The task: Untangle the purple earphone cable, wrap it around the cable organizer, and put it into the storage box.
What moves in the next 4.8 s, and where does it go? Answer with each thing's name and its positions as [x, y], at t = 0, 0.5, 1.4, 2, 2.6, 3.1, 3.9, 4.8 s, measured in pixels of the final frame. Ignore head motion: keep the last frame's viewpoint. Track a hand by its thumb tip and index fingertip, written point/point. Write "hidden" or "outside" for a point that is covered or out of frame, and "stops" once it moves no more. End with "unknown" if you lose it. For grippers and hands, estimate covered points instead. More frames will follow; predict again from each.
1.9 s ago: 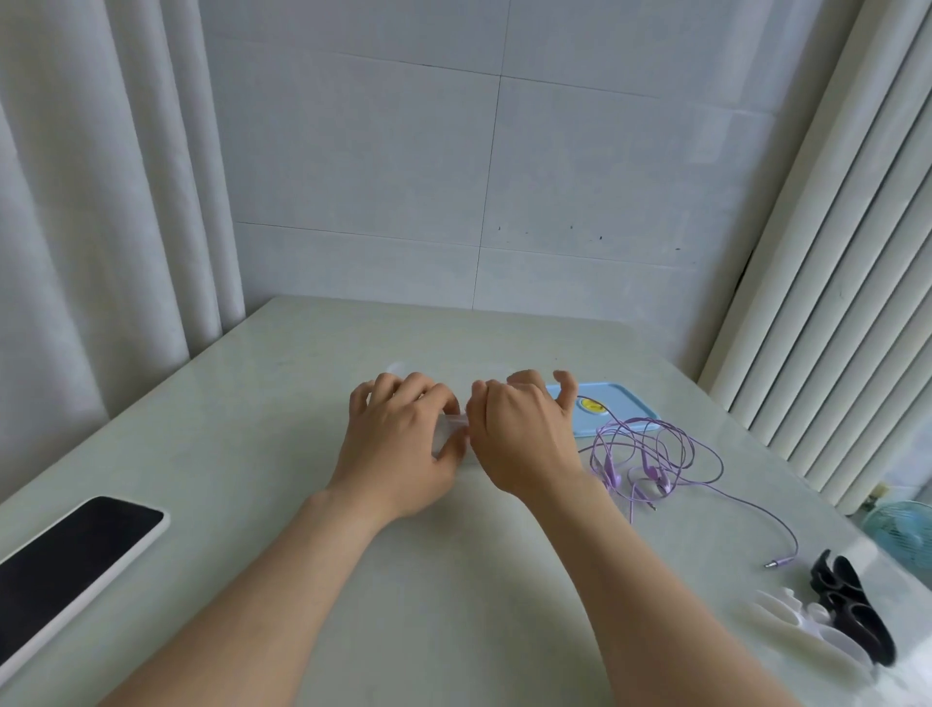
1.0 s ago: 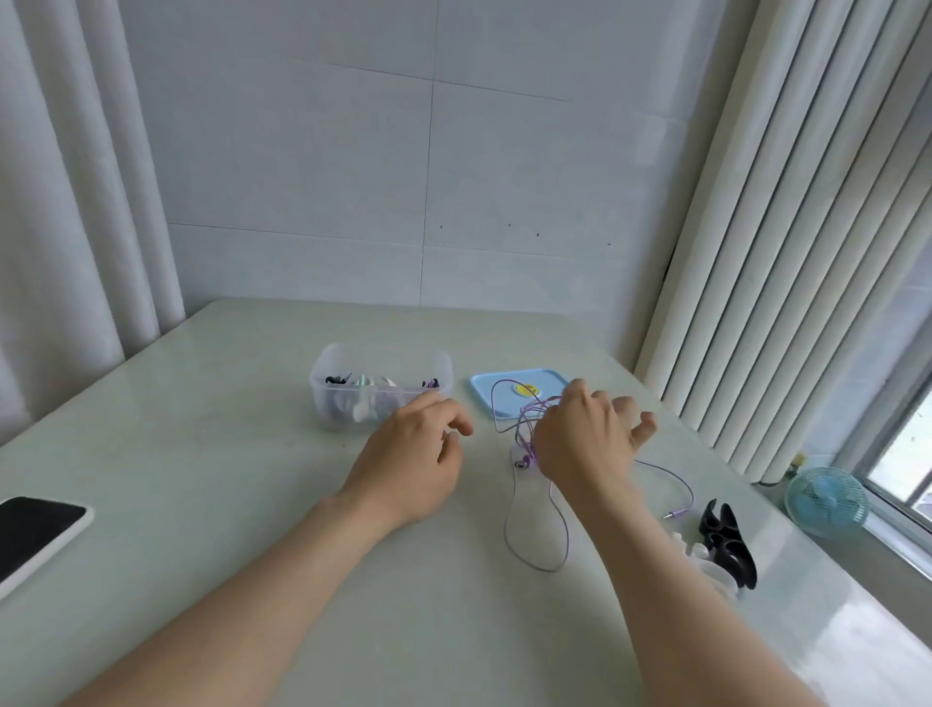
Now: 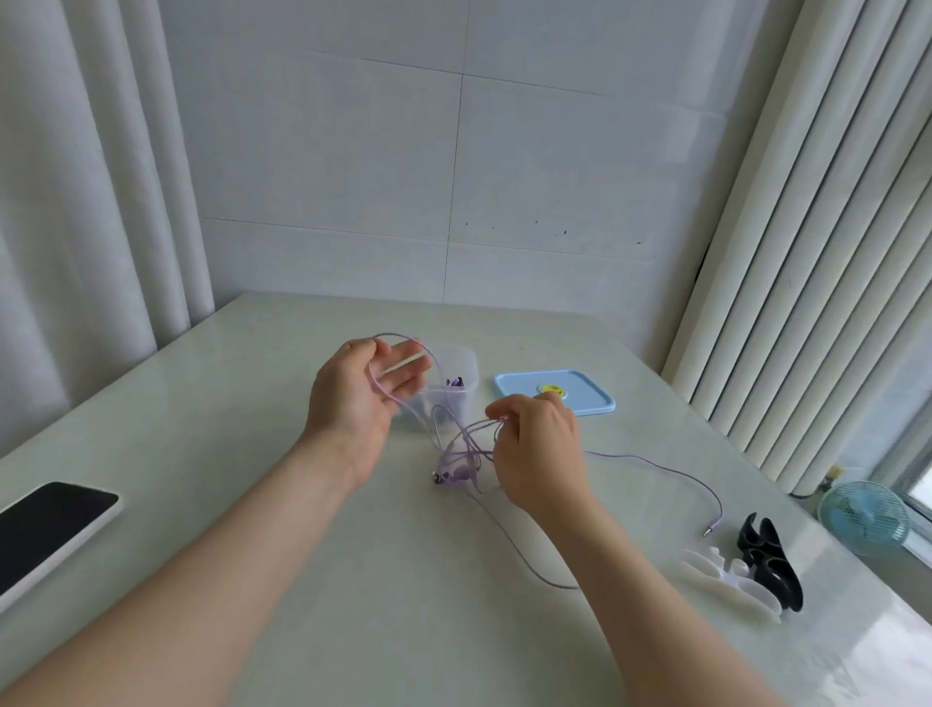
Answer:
purple wired earphones: [457, 443] [472, 442] [470, 445] [476, 441] [471, 411] [473, 397] [437, 434] [423, 464]
left hand: [377, 351]/[386, 355] [449, 414]/[444, 427] [421, 350]/[426, 368] [463, 407]/[450, 393] [378, 343]/[386, 346] [302, 353]/[323, 347] [405, 382]/[390, 397] [405, 371]/[372, 423]
right hand: [518, 419]/[489, 405] [518, 394]/[502, 392] [481, 413]/[481, 413] [481, 420]/[481, 421] [542, 416]/[524, 417] [559, 377]/[550, 386] [556, 373]/[554, 374] [448, 510]/[452, 515]

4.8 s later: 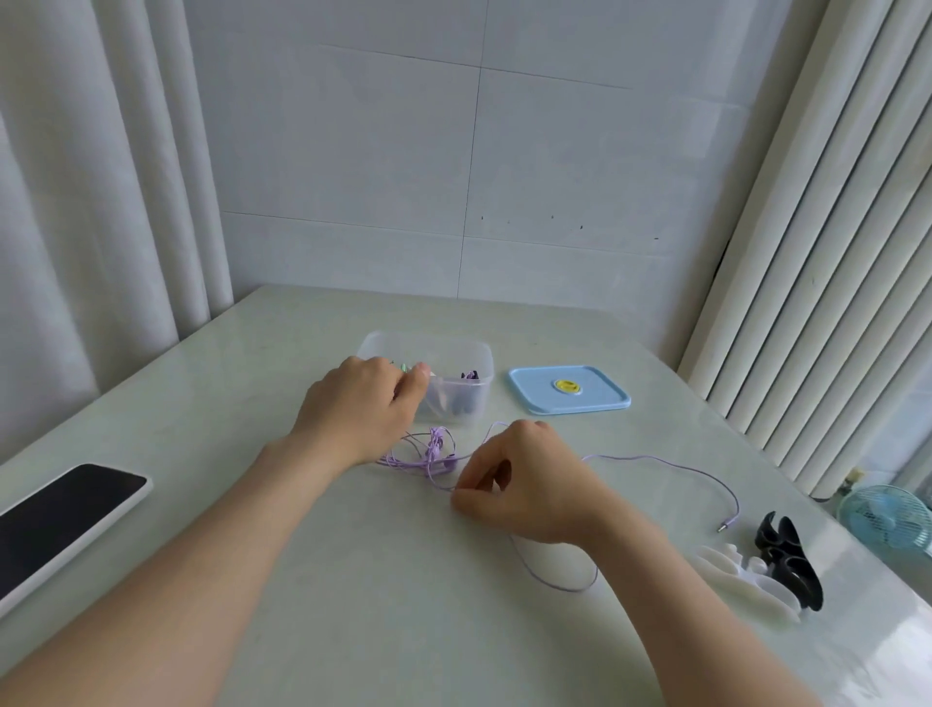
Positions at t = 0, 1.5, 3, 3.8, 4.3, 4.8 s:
purple wired earphones: [440, 455] [472, 435] [459, 409] [468, 408] stops
left hand: [422, 362]/[389, 413] [448, 406]/[474, 403] [434, 360]/[430, 363] [426, 375]/[471, 383] [417, 361]/[434, 351] [427, 342]/[441, 368]
right hand: [463, 500]/[467, 505] [496, 412]/[488, 400] [521, 406]/[505, 401] [506, 423]/[493, 402] [535, 382]/[519, 389] [535, 379]/[520, 383]

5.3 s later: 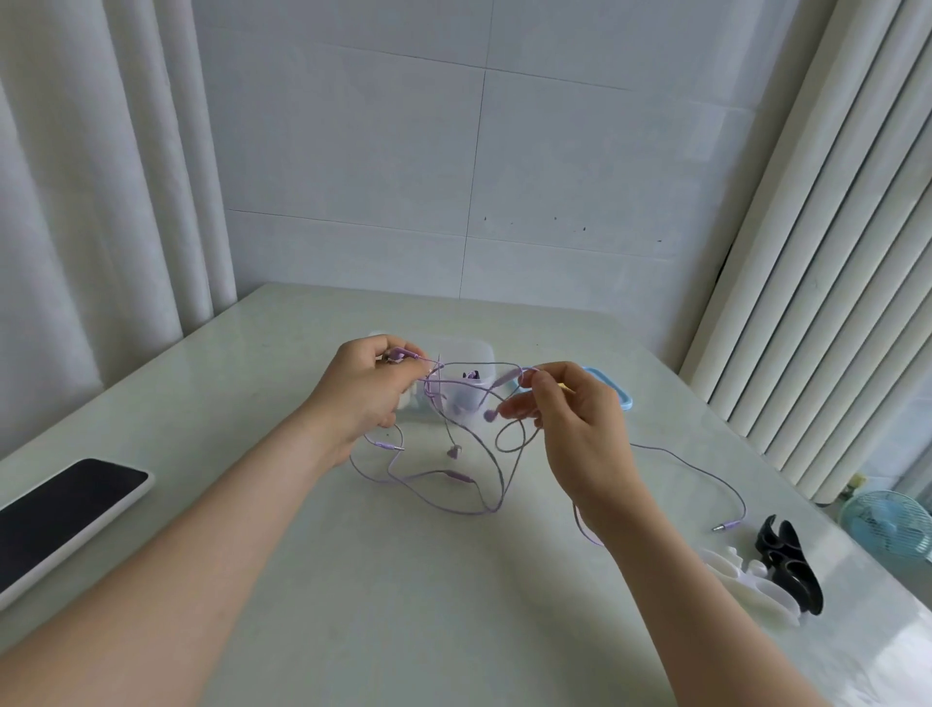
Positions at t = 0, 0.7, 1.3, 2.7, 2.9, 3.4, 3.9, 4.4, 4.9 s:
purple wired earphones: [463, 413] [460, 420] [472, 451] [469, 444] [455, 440] [453, 438] [480, 457] [480, 424] [486, 410]
left hand: [424, 364]/[424, 365] [385, 339]/[403, 350] [486, 412]/[484, 416] [401, 345]/[418, 314] [405, 352]/[416, 313] [402, 356]/[415, 345] [441, 399]/[468, 370] [474, 399]/[440, 381] [408, 392]/[423, 378]
right hand: [542, 380]/[521, 390] [521, 398]/[511, 380] [501, 409]/[489, 394] [562, 384]/[517, 375] [498, 408]/[473, 477] [516, 421]/[491, 472] [526, 458]/[522, 451] [588, 355]/[589, 390] [645, 374]/[649, 377]

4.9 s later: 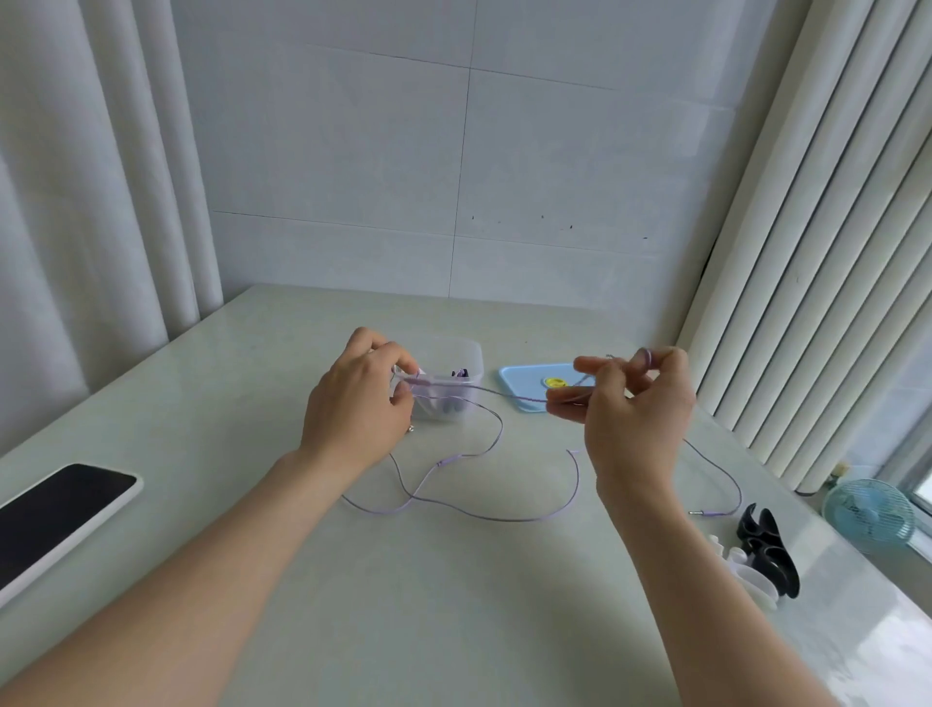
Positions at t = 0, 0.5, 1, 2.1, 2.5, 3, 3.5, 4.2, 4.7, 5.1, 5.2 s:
purple wired earphones: [473, 408] [474, 421] [461, 443] [459, 418] [465, 408] [463, 401] [467, 399] [472, 400] [475, 392] [485, 385] [484, 384]
left hand: [397, 391]/[411, 377] [392, 389]/[410, 352] [430, 404]/[443, 359] [408, 371]/[424, 363] [451, 341]/[421, 366] [468, 347]/[428, 368] [410, 298]/[431, 379] [411, 315]/[472, 361] [415, 358]/[438, 347] [434, 375]/[454, 361] [432, 384]/[458, 377]
right hand: [627, 370]/[631, 372] [609, 403]/[592, 425] [582, 421]/[573, 428] [523, 406]/[524, 417] [480, 410]/[479, 410] [487, 382]/[468, 404] [493, 371]/[460, 432] [517, 399]/[493, 416] [561, 388]/[542, 412] [580, 354]/[543, 383] [586, 354]/[548, 378]

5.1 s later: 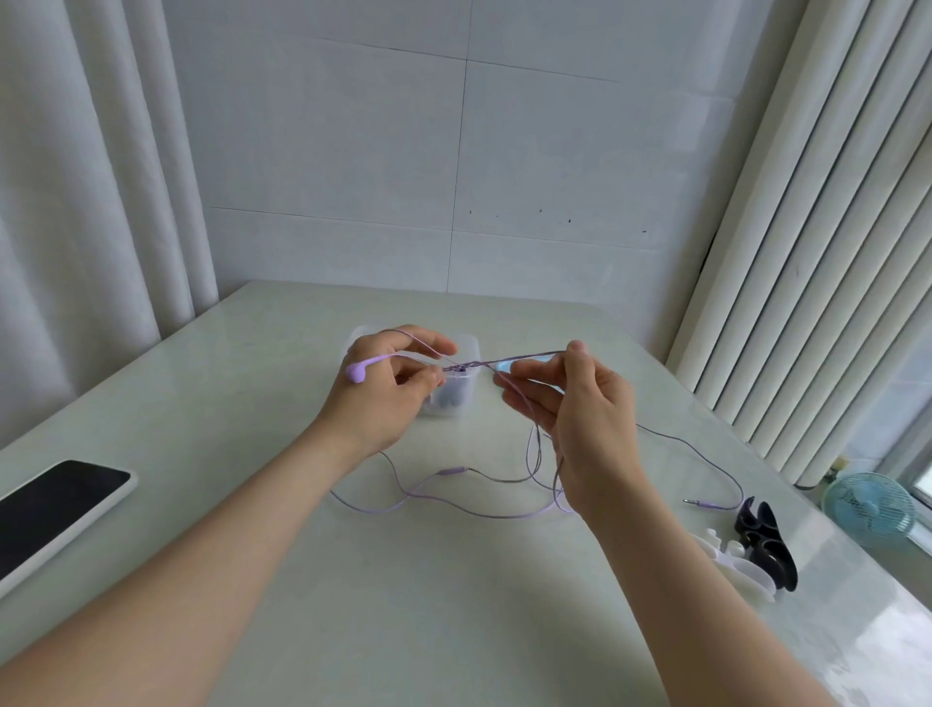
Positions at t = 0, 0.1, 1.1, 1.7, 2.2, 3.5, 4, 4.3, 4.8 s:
purple wired earphones: [481, 379] [480, 379] [463, 419] [478, 412] [479, 353] [592, 386] [570, 429] [551, 426] [555, 439]
purple wired earphones: hidden hidden hidden hidden hidden [434, 493] [331, 464] [413, 426] [408, 462]
left hand: [430, 370]/[450, 355] [427, 378]/[454, 371] [455, 371]/[458, 372] [479, 402]/[496, 404] [440, 360]/[397, 363] [506, 442]/[465, 437] [502, 437]/[499, 455] [379, 332]/[393, 335] [408, 332]/[400, 346]
right hand: [577, 348]/[539, 376] [583, 347]/[545, 371] [526, 358]/[490, 371] [558, 336]/[521, 336] [645, 346]/[616, 343] [620, 359]/[645, 310] [609, 449]/[609, 444] [607, 452]/[604, 450] [613, 452]/[611, 453]

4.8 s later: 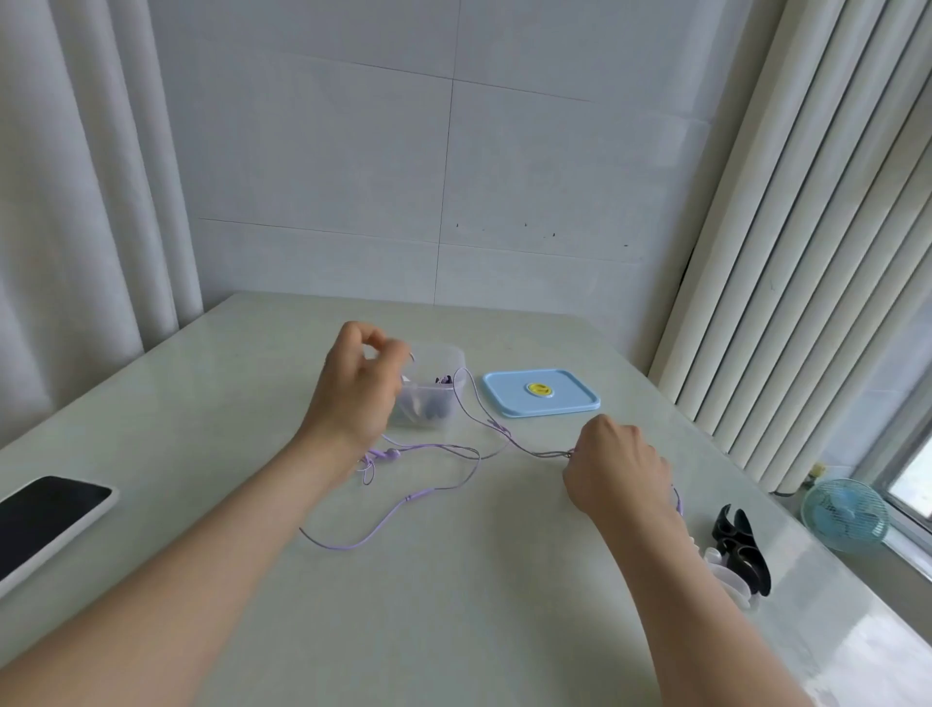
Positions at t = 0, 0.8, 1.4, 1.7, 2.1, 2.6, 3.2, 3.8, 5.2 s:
purple wired earphones: [539, 449] [547, 445] [533, 452] [525, 450] [524, 446] [460, 435] [492, 455] [561, 468] [452, 456]
purple wired earphones: [393, 474] [377, 496] stops
white cable organizer: [727, 579] [727, 579] [727, 579] [727, 579] [727, 579] [727, 579] [727, 579] hidden [465, 364]
left hand: [394, 344]/[387, 358] [455, 427]/[389, 459] [492, 418]/[516, 443] [482, 424]/[498, 433] [469, 408]/[473, 397] [472, 399]/[473, 359] [460, 438]/[517, 421] [531, 433]/[533, 458] [469, 369]/[472, 393]
right hand: [595, 461]/[593, 462] [545, 402]/[537, 421] [537, 377]/[512, 381] [569, 376]/[548, 360] [585, 395]/[558, 411] [465, 423]/[465, 465] [500, 422]/[501, 469] [656, 533]/[660, 522] [479, 368]/[474, 345]

